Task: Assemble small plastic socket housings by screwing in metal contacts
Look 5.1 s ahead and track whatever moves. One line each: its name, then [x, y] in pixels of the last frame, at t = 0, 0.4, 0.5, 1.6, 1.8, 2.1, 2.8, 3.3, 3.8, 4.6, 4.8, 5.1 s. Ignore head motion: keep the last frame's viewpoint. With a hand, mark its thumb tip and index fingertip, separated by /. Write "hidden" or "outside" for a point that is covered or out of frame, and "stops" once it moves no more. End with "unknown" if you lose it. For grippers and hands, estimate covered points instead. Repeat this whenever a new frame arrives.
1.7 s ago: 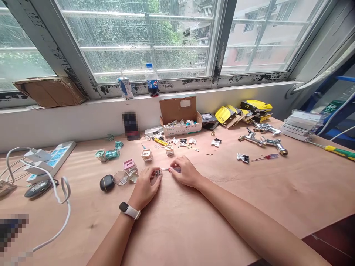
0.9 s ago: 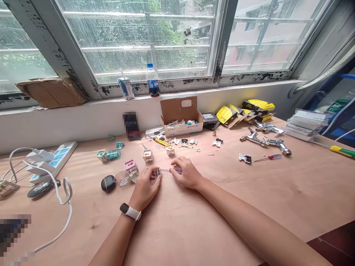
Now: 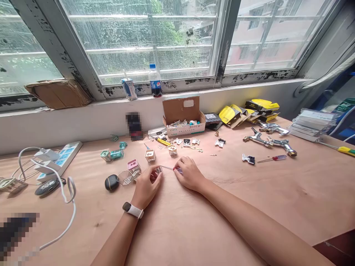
small grey insert with metal contacts: [158, 171] [166, 175] [167, 175] [170, 180] [170, 182] [170, 182] [169, 175] [169, 175] [167, 175] [169, 176] [166, 169] [165, 173]
cream plastic housing cap: [137, 175] [137, 175] [137, 175] hidden hidden [154, 175] [164, 172] [166, 175] [166, 175] [167, 176] [163, 171] [163, 173]
left hand: [162, 172]/[161, 167] [169, 178]/[169, 173] [169, 178]/[168, 172] [143, 174]/[148, 166] [147, 173]/[151, 167] [154, 172]/[159, 168] [158, 174]/[160, 166] [168, 180]/[167, 167] [168, 182]/[168, 168] [169, 182]/[168, 169] [165, 176]/[162, 164] [167, 177]/[163, 166]
right hand: [175, 169]/[175, 169] [169, 175]/[169, 173] [169, 175]/[170, 175] [165, 187]/[169, 181] [166, 189]/[170, 182] [167, 188]/[169, 181] [167, 181]/[168, 174] [168, 177]/[167, 173] [167, 179]/[168, 173] [167, 181]/[167, 174] [173, 168]/[172, 164] [166, 175]/[167, 177]

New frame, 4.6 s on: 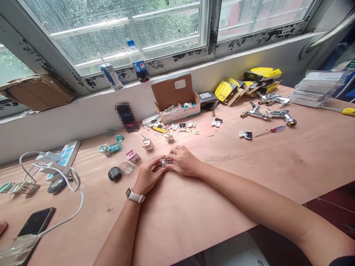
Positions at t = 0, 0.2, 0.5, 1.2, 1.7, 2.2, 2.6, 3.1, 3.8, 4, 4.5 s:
small grey insert with metal contacts: [168, 162] [163, 156] [163, 160] [167, 159] [170, 158] [171, 155] [171, 155] [171, 154] [164, 162] hidden hidden
cream plastic housing cap: [164, 163] [158, 158] [159, 160] [163, 161] [166, 158] [169, 156] [169, 156] [169, 155] [164, 158] [164, 163] [164, 163]
clear plastic housing shell: [125, 168] [125, 168] [125, 168] [125, 168] [125, 168] [125, 168] [136, 165] [151, 161] [163, 167] stops
left hand: [168, 168]/[166, 156] [163, 162]/[158, 152] [165, 163]/[160, 153] [168, 165]/[164, 156] [168, 166]/[164, 152] [152, 162]/[149, 147] [133, 166]/[126, 152] [158, 160]/[148, 149] [171, 171]/[165, 153] stops
right hand: [166, 166]/[166, 160] [169, 154]/[168, 151] [164, 162]/[166, 163] [166, 162]/[173, 166] [164, 162]/[166, 155] [166, 158]/[166, 153] [166, 158]/[167, 155] [167, 155]/[168, 153] [165, 160]/[166, 153] [163, 167]/[163, 160] [166, 168]/[161, 161]

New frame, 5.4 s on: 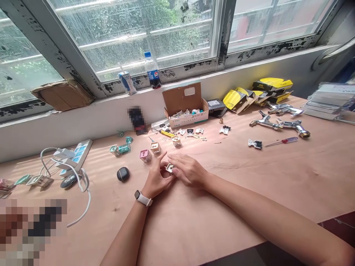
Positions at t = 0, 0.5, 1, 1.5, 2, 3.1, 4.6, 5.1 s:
cream plastic housing cap: [170, 168] [157, 164] [143, 163] [141, 165] [139, 169] stops
clear plastic housing shell: [169, 171] [157, 169] [144, 166] [143, 169] [141, 172] stops
pink plastic housing cap with insert: [144, 154] [144, 154] [144, 154] [146, 157] [165, 162] [173, 161] [175, 166] [167, 164]
clear plastic housing shell: [146, 158] [146, 158] [146, 158] [148, 160] [167, 156] [167, 166] [151, 157] [151, 157]
left hand: [176, 174]/[168, 151] [159, 170]/[159, 159] [146, 161]/[138, 153] [150, 159]/[145, 156] [168, 166]/[164, 153] [173, 168]/[170, 155] [180, 173]/[173, 158] [167, 167]/[168, 156]
right hand: [173, 170]/[166, 163] [180, 159]/[178, 159] [180, 159]/[178, 160] [179, 159]/[177, 161] [174, 165]/[171, 158] [180, 158]/[177, 156] [176, 160]/[178, 163] [178, 160]/[178, 162]

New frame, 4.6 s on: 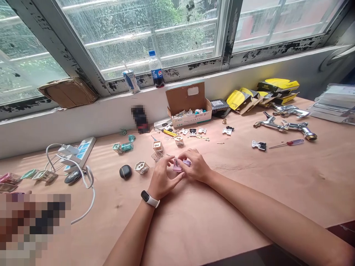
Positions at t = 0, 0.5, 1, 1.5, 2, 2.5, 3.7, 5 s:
small screwdriver with red and purple handle: [185, 162] [183, 160] [181, 159] [184, 152] [183, 155] stops
pink plastic housing cap with insert: [177, 165] [169, 163] [172, 165] [169, 161] stops
left hand: [182, 172]/[175, 157] [170, 166]/[170, 155] [174, 169]/[171, 155] [170, 165]/[170, 155] stops
right hand: [179, 160]/[180, 162] [181, 160]/[180, 161] [182, 160]/[185, 160] [185, 152]/[186, 151] [184, 154]/[184, 154] [183, 154]/[183, 155] [182, 156]/[183, 157] [184, 155]/[182, 151]

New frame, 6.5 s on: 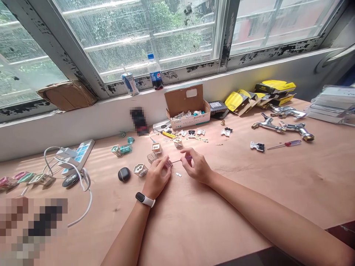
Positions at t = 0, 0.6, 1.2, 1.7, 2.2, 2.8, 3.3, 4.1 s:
left hand: [169, 166]/[171, 155] [169, 166]/[172, 156] [169, 165]/[170, 155] [171, 166]/[171, 157] [171, 169]/[171, 161] [172, 169]/[173, 167] [168, 167]/[167, 156] [171, 165]/[165, 154]
right hand: [183, 158]/[181, 154] [184, 156]/[184, 155] [184, 158]/[183, 158] [185, 155]/[185, 156] [185, 152]/[186, 153] [188, 150]/[189, 152] [183, 155]/[184, 156] [184, 153]/[184, 156]

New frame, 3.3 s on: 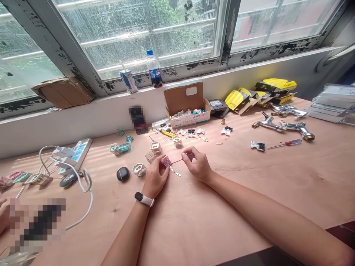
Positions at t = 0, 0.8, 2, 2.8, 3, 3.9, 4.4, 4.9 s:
small screwdriver with red and purple handle: [183, 159] [183, 157] [178, 161] [177, 165] [177, 164] [176, 167] stops
left hand: [168, 166]/[166, 155] [170, 165]/[164, 154] [166, 161]/[162, 158] [163, 160]/[162, 154] [164, 160]/[164, 154] [164, 160]/[163, 157] [165, 160]/[165, 159] [167, 162]/[168, 161]
right hand: [183, 155]/[184, 156] [184, 153]/[184, 156] [177, 162]/[179, 166] [177, 164]/[178, 167] [176, 166]/[181, 170] [175, 167]/[182, 173] stops

